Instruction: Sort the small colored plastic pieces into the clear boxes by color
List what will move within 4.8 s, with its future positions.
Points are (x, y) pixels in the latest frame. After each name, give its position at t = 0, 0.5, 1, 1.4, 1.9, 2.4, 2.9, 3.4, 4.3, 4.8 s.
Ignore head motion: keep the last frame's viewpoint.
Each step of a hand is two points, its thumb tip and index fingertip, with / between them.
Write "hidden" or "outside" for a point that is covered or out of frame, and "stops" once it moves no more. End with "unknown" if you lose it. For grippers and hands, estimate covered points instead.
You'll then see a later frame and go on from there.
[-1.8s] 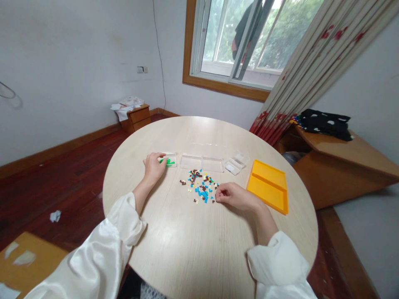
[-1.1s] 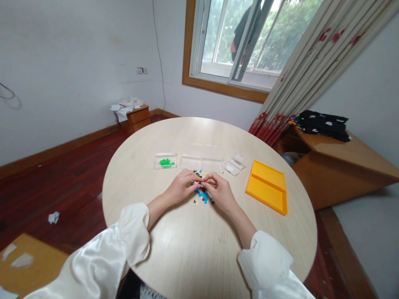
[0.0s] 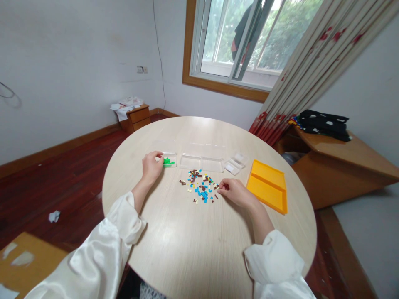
small green plastic piece: (218, 189) (209, 180) (200, 180) (198, 177) (165, 156) (165, 157) hidden hidden hidden hidden
small green plastic piece: hidden hidden hidden hidden hidden (213, 182) (200, 179) (194, 174) (161, 158) hidden
left hand: (162, 158)/(164, 156) (191, 174)/(192, 175) (200, 182)/(202, 180) (197, 179)/(199, 179) (164, 157)/(166, 157) (165, 159)/(167, 157) (198, 179)/(199, 180) (194, 175)/(194, 176) (160, 159)/(162, 158) (161, 158)/(163, 157)
right hand: (218, 190)/(220, 192) (213, 179)/(208, 179) (202, 183)/(202, 182) (206, 179)/(206, 179) (216, 182)/(211, 182) (216, 181)/(213, 183) (204, 179)/(201, 182) (207, 181)/(202, 182) (214, 191)/(207, 192) (208, 192)/(204, 194)

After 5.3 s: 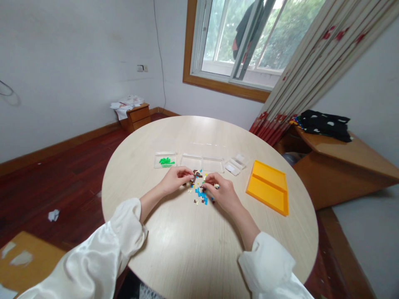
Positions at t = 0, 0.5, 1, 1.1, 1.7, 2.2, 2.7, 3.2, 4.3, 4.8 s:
small green plastic piece: (202, 187) (199, 184) (159, 158) (159, 159) hidden hidden hidden hidden hidden hidden
left hand: (194, 178)/(194, 177) (199, 185)/(200, 185) (165, 158)/(166, 158) (163, 158)/(165, 158) (188, 170)/(191, 171) (190, 174)/(193, 175) (190, 175)/(192, 177) (190, 174)/(191, 176) (193, 166)/(191, 168) (165, 154)/(167, 153)
right hand: (205, 184)/(204, 183) (200, 184)/(202, 186) (200, 181)/(197, 177) (200, 181)/(197, 181) (204, 178)/(198, 177) (205, 180)/(203, 183) (205, 181)/(204, 184) (206, 177)/(204, 179) (203, 175)/(197, 172) (197, 181)/(192, 180)

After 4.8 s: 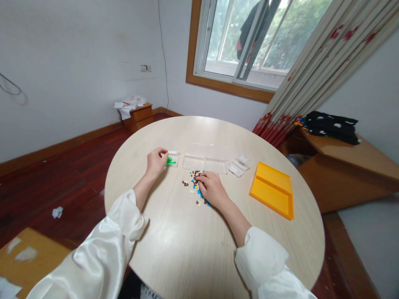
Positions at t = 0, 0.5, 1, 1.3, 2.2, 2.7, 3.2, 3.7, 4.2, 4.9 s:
left hand: (167, 154)/(169, 153) (189, 171)/(190, 171) (195, 178)/(196, 180) (193, 179)/(195, 181) (188, 158)/(185, 159) (187, 155)/(185, 156) (188, 157)/(191, 156) (188, 167)/(190, 167) (185, 168)/(189, 169) (192, 171)/(194, 172)
right hand: (199, 181)/(194, 180) (200, 183)/(196, 182) (204, 175)/(199, 172) (205, 173)/(198, 171) (197, 174)/(193, 174) (201, 173)/(194, 172) (201, 174)/(193, 170) (198, 175)/(195, 175) (200, 170)/(198, 170) (206, 167)/(200, 160)

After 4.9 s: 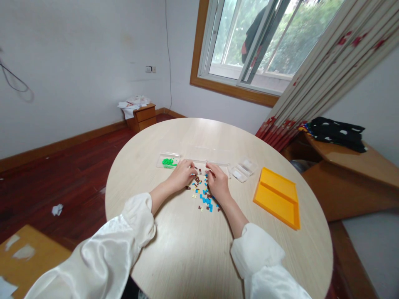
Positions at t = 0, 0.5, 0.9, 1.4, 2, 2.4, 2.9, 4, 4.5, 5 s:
left hand: (195, 175)/(197, 176) (194, 175)/(195, 178) (194, 170)/(195, 171) (191, 166)/(195, 165) (187, 166)/(192, 166) (188, 166)/(192, 167) (192, 175)/(197, 175) (193, 179)/(195, 180) (195, 174)/(196, 175) (197, 164)/(194, 165)
right hand: (209, 171)/(204, 164) (203, 180)/(196, 181) (203, 180)/(197, 180) (201, 180)/(198, 183) (201, 179)/(199, 182) (202, 179)/(197, 179) (207, 181)/(199, 180) (204, 184)/(200, 184) (204, 181)/(202, 184) (208, 174)/(205, 175)

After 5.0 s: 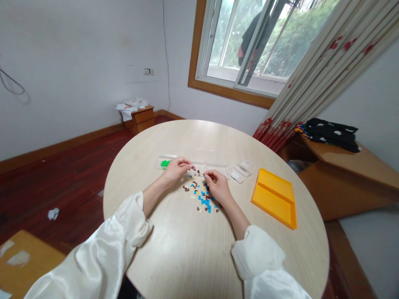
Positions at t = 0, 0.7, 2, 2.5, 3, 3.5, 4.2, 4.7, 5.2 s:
left hand: (195, 166)/(192, 166) (197, 174)/(201, 172) (190, 166)/(187, 172) (191, 179)/(193, 180) (192, 181)/(193, 183) (192, 171)/(194, 173) (193, 171)/(195, 170) (187, 169)/(191, 166) (192, 175)/(194, 176)
right hand: (206, 175)/(203, 176) (201, 173)/(201, 175) (205, 168)/(209, 156) (196, 182)/(193, 184) (198, 183)/(196, 185) (202, 175)/(199, 176) (205, 172)/(201, 171) (204, 176)/(197, 174) (197, 186)/(192, 188)

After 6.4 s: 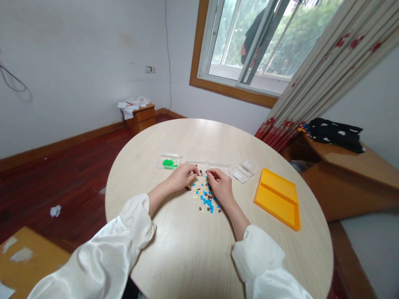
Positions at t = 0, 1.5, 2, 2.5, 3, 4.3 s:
left hand: (195, 175)/(198, 176) (189, 168)/(191, 170) (188, 189)/(188, 185) (184, 185)/(186, 188) (188, 169)/(189, 171) (194, 176)/(193, 179)
right hand: (208, 173)/(205, 172) (199, 183)/(197, 186) (207, 168)/(203, 164) (188, 192)/(186, 192) (193, 183)/(189, 186) (208, 164)/(205, 161)

